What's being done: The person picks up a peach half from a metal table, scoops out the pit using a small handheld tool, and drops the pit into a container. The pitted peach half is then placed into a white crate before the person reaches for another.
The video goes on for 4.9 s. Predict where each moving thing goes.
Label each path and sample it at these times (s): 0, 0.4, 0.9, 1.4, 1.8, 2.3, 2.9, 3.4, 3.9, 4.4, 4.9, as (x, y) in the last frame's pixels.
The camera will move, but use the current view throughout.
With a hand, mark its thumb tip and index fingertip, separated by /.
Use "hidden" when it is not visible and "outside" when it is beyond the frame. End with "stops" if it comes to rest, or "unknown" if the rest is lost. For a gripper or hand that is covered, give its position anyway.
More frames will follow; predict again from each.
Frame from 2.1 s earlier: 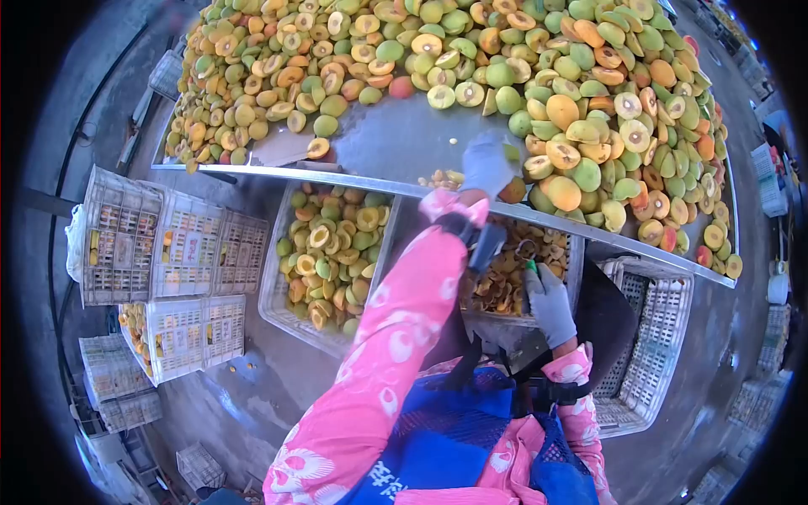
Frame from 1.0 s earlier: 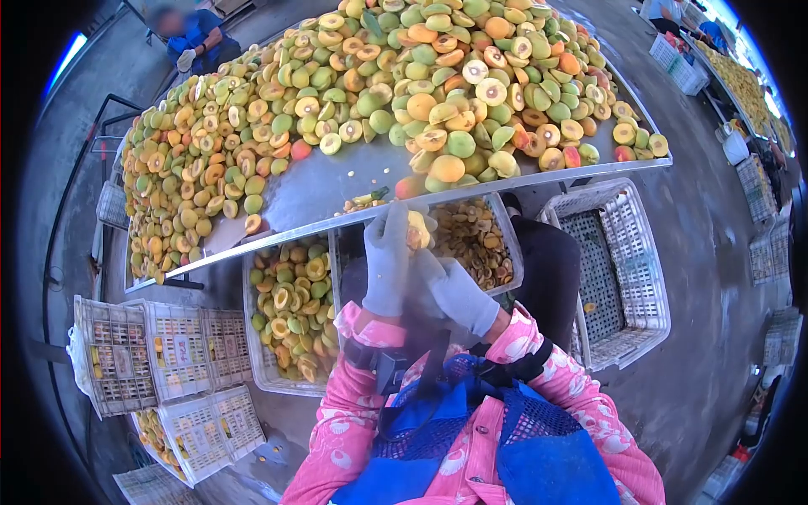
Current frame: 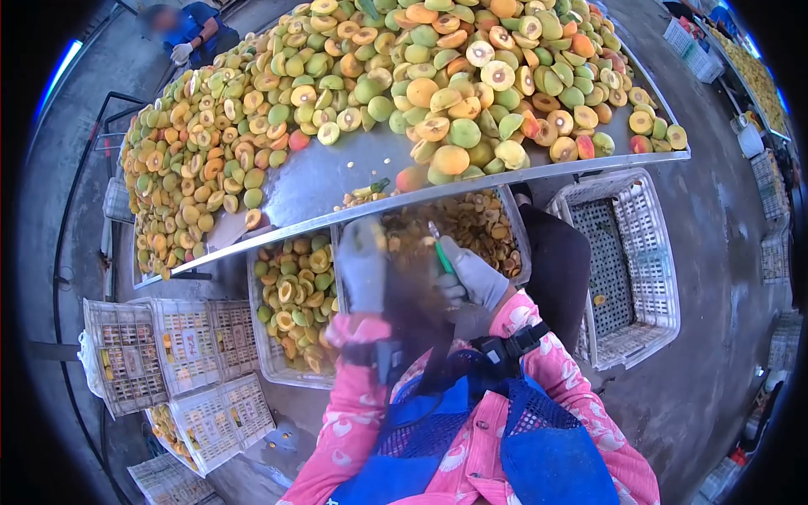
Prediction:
green-handled pitting tool: (439, 249) (447, 234) (446, 224) (420, 240) (420, 260) (436, 283) (452, 251) (410, 221) (407, 252) (423, 259) (426, 283)
red-orange peach half: (412, 179) (412, 179) (404, 160) (414, 216) (418, 243) (440, 247) hidden hidden hidden hidden hidden
yellow-orange peach half: hidden hidden hidden (412, 186) (412, 186) (412, 186) (413, 172) (398, 202) (403, 233) (422, 241) (432, 247)
left hand: (367, 225)/(367, 221) (402, 180)/(389, 166) (406, 162)/(392, 159) (369, 195)/(424, 192) (392, 222)/(431, 218) (423, 219)/(457, 230) (401, 169)/(380, 154) (399, 192)/(390, 175) (370, 212)/(412, 205) (406, 206)/(437, 214) (425, 212)/(453, 238)
right hand: (444, 237)/(438, 271) (451, 230)/(446, 255) (451, 225)/(443, 247) (426, 245)/(422, 275) (425, 263)/(418, 292) (445, 260)/(440, 309) (457, 237)/(444, 272) (409, 227)/(406, 251) (409, 259)/(399, 269) (421, 256)/(415, 286) (440, 264)/(427, 313)

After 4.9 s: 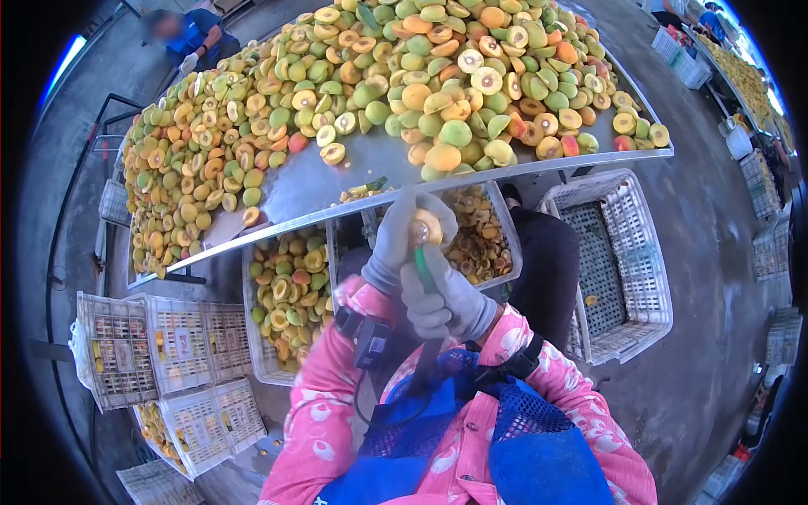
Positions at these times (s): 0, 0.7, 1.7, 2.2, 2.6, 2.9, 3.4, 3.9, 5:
green-handled pitting tool: (420, 259) (437, 234) (399, 212) (418, 253) (428, 261) (437, 256) (437, 241) (451, 232) (419, 262)
golden peach half: (332, 153) (332, 153) (395, 197) (411, 215) (426, 219) (438, 223) (296, 267) hidden hidden
pale green peach half: (326, 135) (326, 135) (326, 135) (326, 135) (326, 135) (326, 135) (326, 135) (329, 131) (415, 219)
left hand: (419, 194)/(446, 219) (310, 256)/(310, 257) (390, 191)/(388, 177) (403, 195)/(416, 195) (418, 206)/(428, 203) (433, 202)/(446, 211) (302, 246)/(302, 247) (341, 130)/(323, 131) (403, 196)/(422, 203)
right hand: (433, 241)/(422, 287) (430, 233)/(437, 237) (402, 214)/(398, 232) (420, 230)/(412, 275) (431, 234)/(424, 279) (444, 235)/(439, 276) (431, 242)/(436, 248) (448, 233)/(455, 235) (423, 237)/(414, 284)

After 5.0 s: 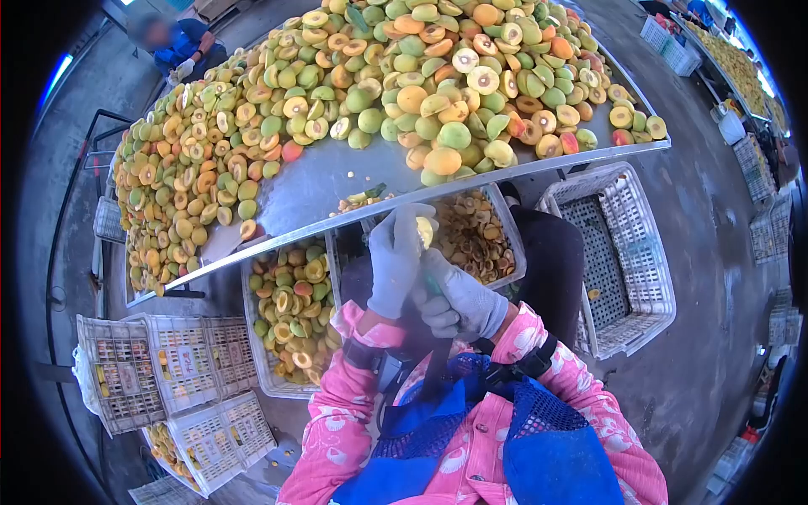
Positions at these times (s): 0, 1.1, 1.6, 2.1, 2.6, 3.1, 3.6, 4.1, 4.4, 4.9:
green-handled pitting tool: (428, 274) (419, 230) (457, 231) (411, 225) (414, 251) (440, 283) (410, 274) (438, 238) (465, 223) (404, 217)
pale yellow peach half: (340, 128) (340, 128) (341, 125) (377, 196) (408, 233) (432, 242) (377, 257) hidden hidden hidden
yellow-green peach half: (359, 138) (359, 138) (359, 138) (359, 138) (359, 138) (359, 138) (359, 138) (359, 138) (348, 124) (394, 194)
left hand: (408, 207)/(427, 212) (394, 246)/(393, 234) (379, 141)/(359, 120) (377, 188)/(379, 185) (380, 211)/(415, 218) (421, 221)/(441, 227) (352, 235)/(373, 240) (330, 164)/(321, 153) (346, 124)/(320, 127) (401, 192)/(396, 183)
right hand: (431, 248)/(425, 296) (409, 246)/(415, 235) (445, 237)/(456, 234) (409, 232)/(407, 248) (412, 256)/(400, 268) (445, 257)/(443, 308) (412, 258)/(413, 298) (434, 240)/(433, 253) (463, 227)/(459, 236) (409, 214)/(403, 234)

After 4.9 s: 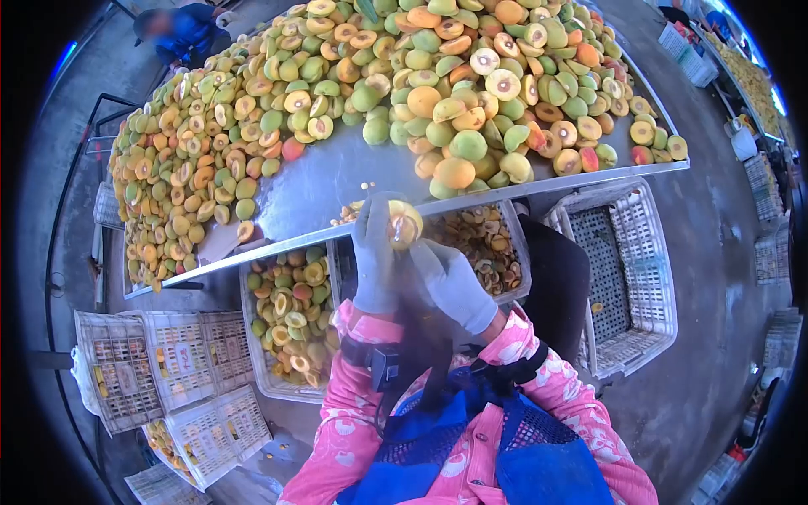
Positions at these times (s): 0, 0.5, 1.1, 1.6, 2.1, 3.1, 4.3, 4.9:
green-handled pitting tool: (412, 244) (418, 285) (441, 304) (444, 254) (455, 244) (427, 298) (443, 272) (471, 252)
yellow-green peach half: (401, 223) (414, 271) (444, 267) hidden hidden hidden hidden hidden
green peach half: (376, 131) (376, 131) (376, 131) (376, 131) (392, 174) (424, 279) hidden hidden
left hand: (409, 216)/(403, 203) (383, 245)/(420, 244) (440, 238)/(462, 263) (319, 235)/(311, 228) (390, 170)/(387, 161) (405, 263)/(425, 247) (294, 295)/(294, 295) (420, 126)/(413, 98)
right hand: (417, 242)/(410, 262) (425, 285)/(410, 301) (445, 280)/(438, 328) (434, 257)/(447, 263) (450, 252)/(464, 253) (427, 299)/(427, 333) (434, 275)/(443, 282) (466, 262)/(471, 256)

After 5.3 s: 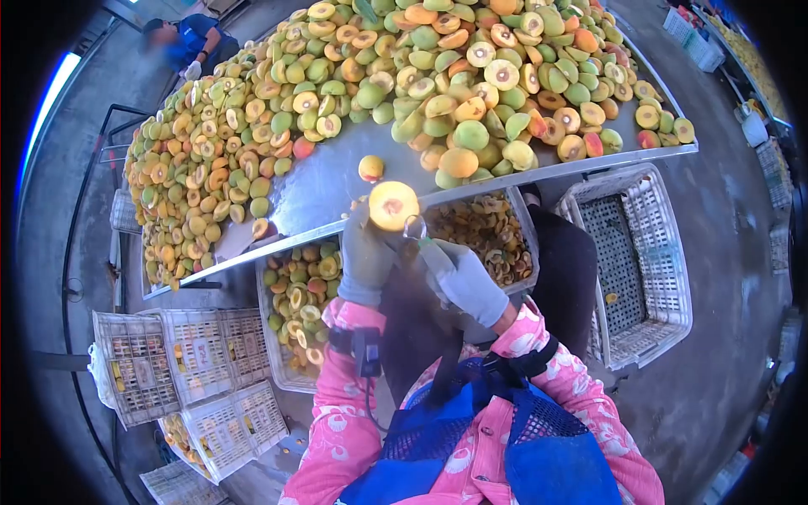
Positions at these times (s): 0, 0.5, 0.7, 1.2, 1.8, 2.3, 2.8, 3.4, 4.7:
green-handled pitting tool: (423, 240) (418, 271) (428, 282) (442, 274) (455, 247) (417, 246) (419, 279) (445, 275) (455, 240)
large orange peach half: (393, 205) (413, 252) (425, 251) (423, 239) hidden hidden hidden hidden hidden
red-blushed yellow peach half: (371, 168) (371, 168) (371, 168) (371, 168) (373, 166) (402, 227) (414, 265) (393, 260) hidden
left hand: (366, 199)/(393, 190) (382, 235)/(411, 228) (396, 230)/(421, 228) (397, 224)/(422, 226) (381, 166)/(362, 157) (395, 210)/(403, 193) (388, 228)/(419, 231) (395, 247)/(389, 239) (392, 236)/(415, 227)
right hand: (426, 250)/(423, 269) (425, 275)/(418, 287) (432, 274)/(424, 310) (451, 256)/(443, 297) (455, 247)/(454, 269) (420, 253)/(417, 272) (422, 279)/(417, 316) (453, 255)/(452, 302) (443, 248)/(439, 256)

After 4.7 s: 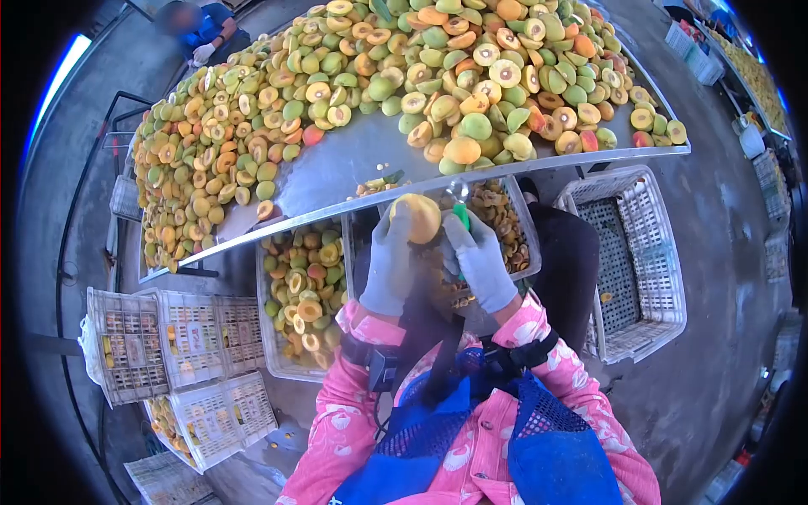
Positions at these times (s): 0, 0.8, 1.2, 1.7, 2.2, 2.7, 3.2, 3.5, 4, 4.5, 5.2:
green-handled pitting tool: (460, 211) (434, 256) (436, 253) (445, 282) (450, 288) (474, 233) (472, 254) (472, 265) (481, 268) (484, 271) (468, 278)
large yellow peach half: (414, 217) (419, 232) (420, 234) (434, 233) (444, 244) (328, 258) hidden hidden hidden hidden hidden
left hand: (401, 203)/(423, 199) (402, 211)/(421, 199) (398, 218)/(405, 181) (423, 207)/(445, 207) (447, 226)/(458, 221) (335, 248)/(326, 245) (315, 303)/(307, 294) (304, 371)/(290, 361) (343, 328)/(336, 327) (334, 253)/(312, 246) (290, 358)/(278, 358)
right hand: (448, 218)/(443, 226) (434, 263)/(434, 273) (444, 251)/(431, 282) (447, 253)/(438, 301) (455, 259)/(463, 311) (466, 231)/(484, 234) (466, 256)/(476, 250) (466, 267)/(476, 274) (479, 270)/(484, 280) (484, 279)/(484, 279) (465, 281)/(473, 291)

